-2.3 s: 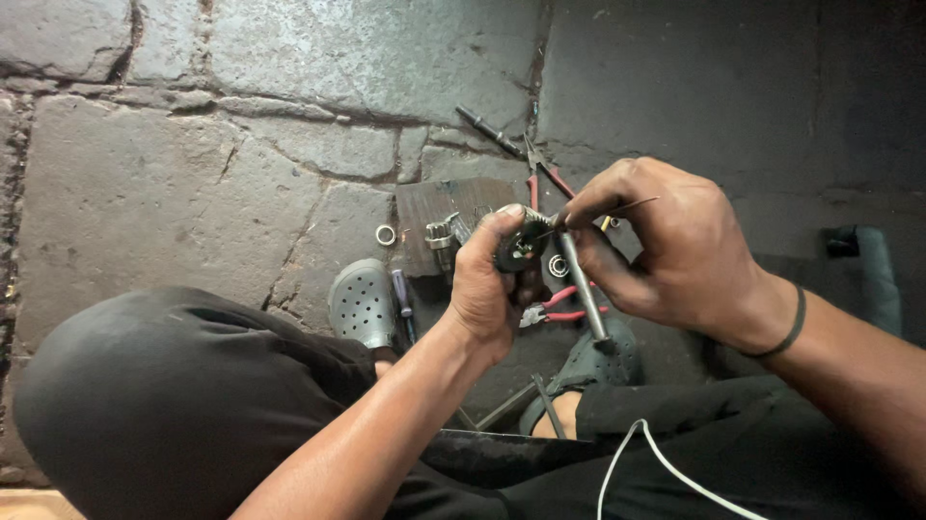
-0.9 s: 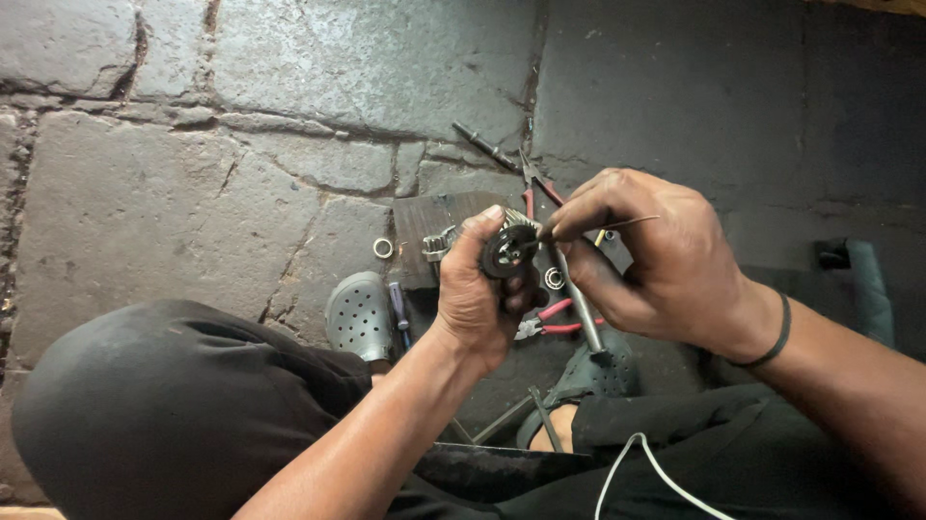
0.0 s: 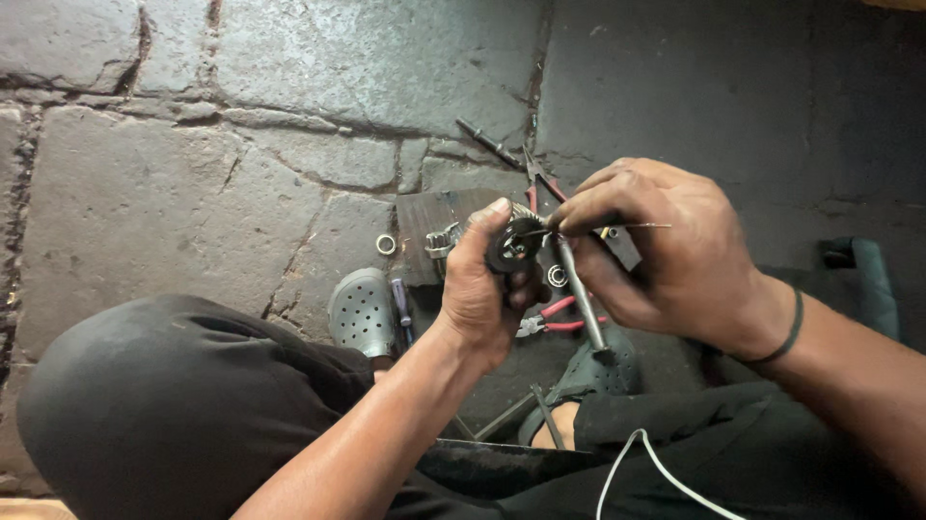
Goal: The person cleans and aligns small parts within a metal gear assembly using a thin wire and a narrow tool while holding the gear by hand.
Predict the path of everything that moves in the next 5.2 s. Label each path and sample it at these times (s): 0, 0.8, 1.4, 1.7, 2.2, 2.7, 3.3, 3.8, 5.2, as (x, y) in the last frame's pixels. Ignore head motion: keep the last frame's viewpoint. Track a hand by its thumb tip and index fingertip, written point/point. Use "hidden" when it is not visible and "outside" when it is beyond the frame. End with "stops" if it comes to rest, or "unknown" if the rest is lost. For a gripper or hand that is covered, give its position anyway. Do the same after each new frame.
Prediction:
thin metal wire tool: (600, 227) (599, 223) (591, 220) (590, 219) (595, 223) (584, 208) (598, 192) (602, 202) (592, 211)
left hand: (496, 207)/(519, 242) (508, 209)/(528, 237) (512, 211)/(528, 231) (516, 216)/(536, 234) (510, 213)/(530, 236) (514, 206)/(536, 232) (511, 208)/(542, 228) (513, 212)/(554, 237) (519, 203)/(549, 235)

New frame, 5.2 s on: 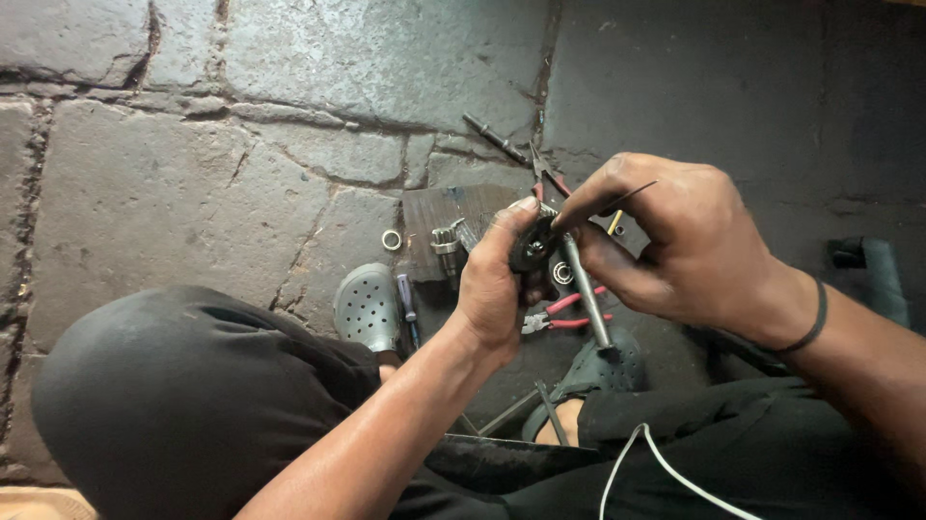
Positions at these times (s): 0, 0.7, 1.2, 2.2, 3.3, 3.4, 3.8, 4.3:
thin metal wire tool: (600, 209) (594, 213) (593, 213) (592, 230) (602, 212) (604, 211) (613, 206) (613, 210)
right hand: (580, 237)/(573, 213) (568, 240)/(566, 214) (570, 243)/(562, 217) (566, 250)/(556, 230) (576, 235)/(574, 215) (579, 235)/(574, 213) (586, 224)/(585, 210) (592, 228)/(585, 212)

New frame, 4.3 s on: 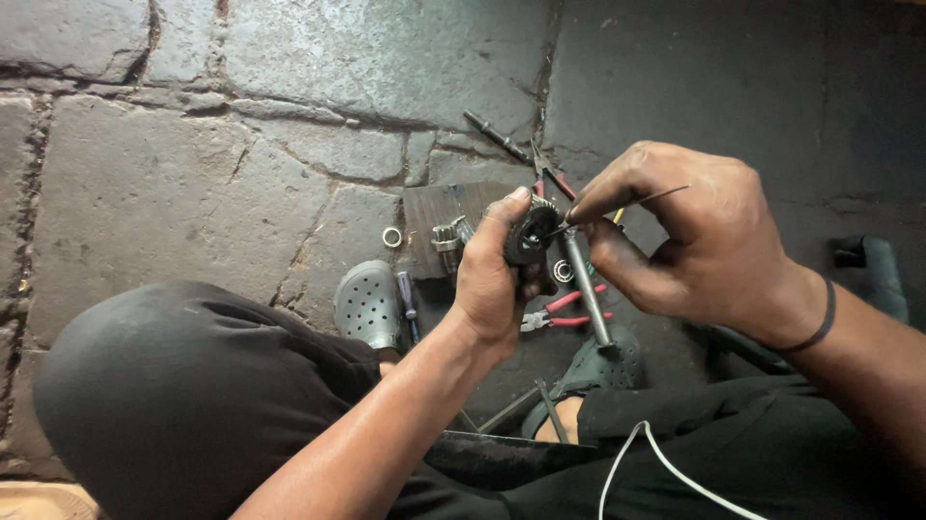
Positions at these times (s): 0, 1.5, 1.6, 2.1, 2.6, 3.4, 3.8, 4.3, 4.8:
right hand: (595, 226)/(588, 211) (582, 231)/(578, 207) (579, 232)/(576, 205) (582, 226)/(581, 205) (567, 235)/(571, 212) stops

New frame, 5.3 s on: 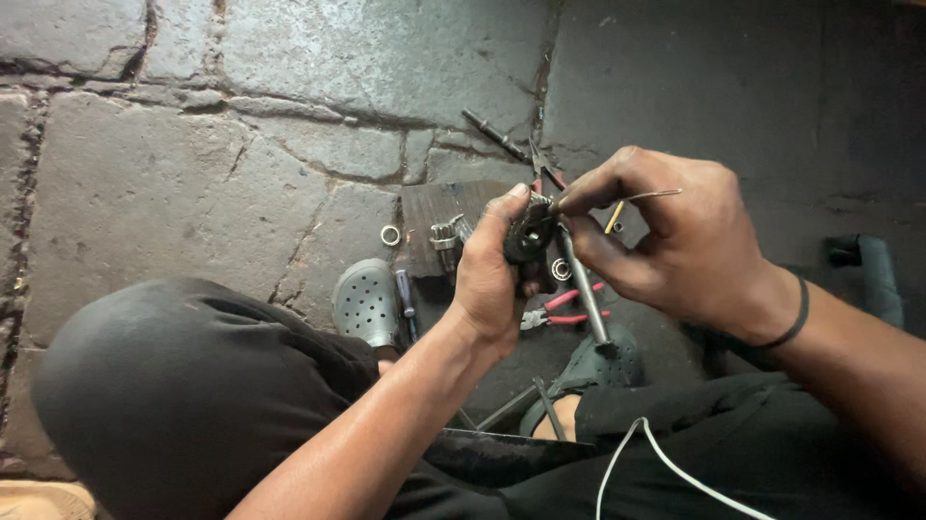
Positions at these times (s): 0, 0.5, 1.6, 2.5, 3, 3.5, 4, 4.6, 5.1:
metal gear assembly: (531, 230) (447, 157) (448, 163) (450, 162) (453, 163) (452, 166) (456, 165) (455, 168) (511, 198)
thin metal wire tool: (613, 202) (646, 166) (644, 137) (649, 134) (635, 141) (639, 136) (635, 138) (663, 130) (673, 191)
left hand: (514, 189)/(552, 219) (384, 130)/(474, 140) (380, 133)/(483, 145) (384, 133)/(484, 148) (388, 132)/(486, 147) (389, 131)/(487, 148) (396, 132)/(489, 151) (398, 130)/(484, 152) (476, 149)/(536, 192)
right hand: (573, 227)/(577, 201) (617, 184)/(628, 166) (631, 146)/(637, 132) (627, 147)/(638, 134) (605, 162)/(622, 149) (609, 155)/(625, 139) (602, 162)/(620, 144) (622, 152)/(644, 134) (598, 206)/(626, 171)

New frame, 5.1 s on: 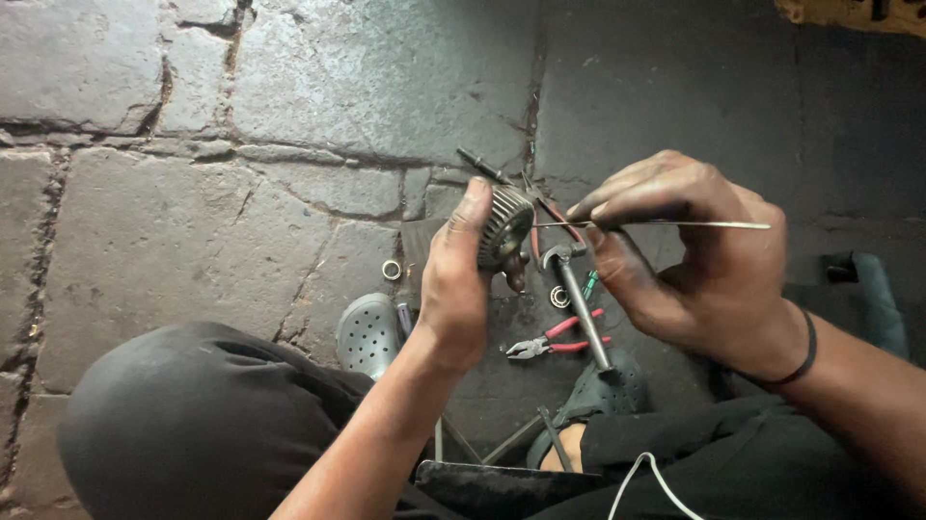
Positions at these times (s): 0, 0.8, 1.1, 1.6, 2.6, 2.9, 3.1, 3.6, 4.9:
metal gear assembly: (505, 228) (519, 234) (515, 234) (510, 228) (515, 239) (520, 244) (526, 235) (535, 237) (534, 242)
thin metal wire tool: (651, 222) (625, 227) (628, 221) (621, 231) (640, 234) (655, 216) (650, 237) (628, 241) (628, 243)
left hand: (469, 184)/(529, 222) (494, 199)/(546, 211) (479, 196)/(543, 213) (471, 185)/(546, 212) (489, 208)/(547, 216) (501, 214)/(548, 217) (501, 204)/(551, 216) (518, 203)/(557, 222) (517, 203)/(554, 223)
right hand: (582, 238)/(606, 205) (563, 248)/(579, 219) (572, 242)/(586, 213) (571, 247)/(582, 224) (573, 254)/(592, 215) (595, 242)/(616, 206) (585, 250)/(605, 209) (565, 261)/(585, 220) (575, 251)/(588, 221)

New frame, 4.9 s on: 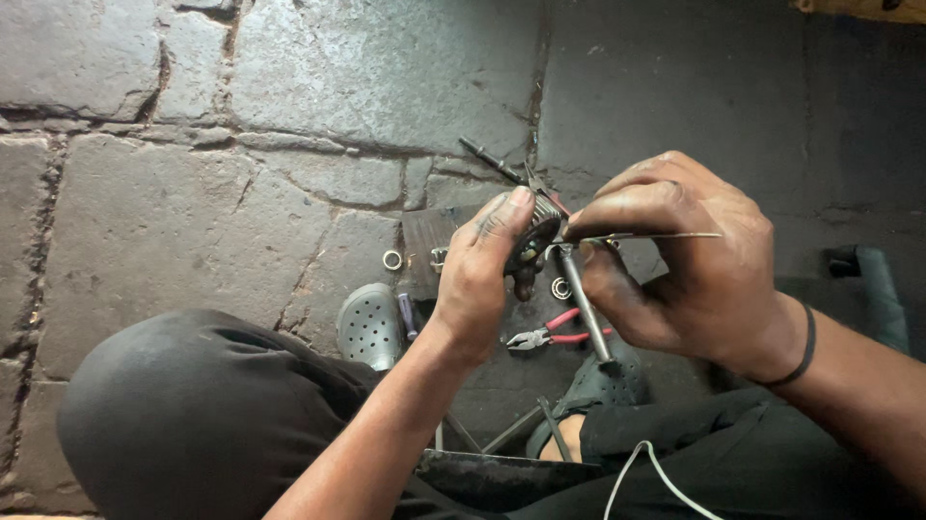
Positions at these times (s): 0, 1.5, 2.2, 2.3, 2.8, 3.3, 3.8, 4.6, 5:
metal gear assembly: (534, 235) (472, 210) (460, 206) (459, 206) (462, 207) (468, 209) stops
thin metal wire tool: (631, 237) (661, 175) (631, 155) (632, 154) (625, 154) (612, 169) (621, 153) stops
left hand: (518, 196)/(555, 217) (421, 168)/(507, 188) (402, 172)/(502, 185) (402, 171)/(502, 184) (404, 172)/(504, 184) (414, 168)/(508, 186) stops
right hand: (577, 245)/(591, 214) (631, 197)/(637, 167) (615, 172)/(614, 147) (615, 168)/(613, 146) (609, 168)/(611, 149) (608, 170)/(604, 179) (613, 150)/(614, 160) (607, 153)/(607, 155) (608, 155)/(607, 155)

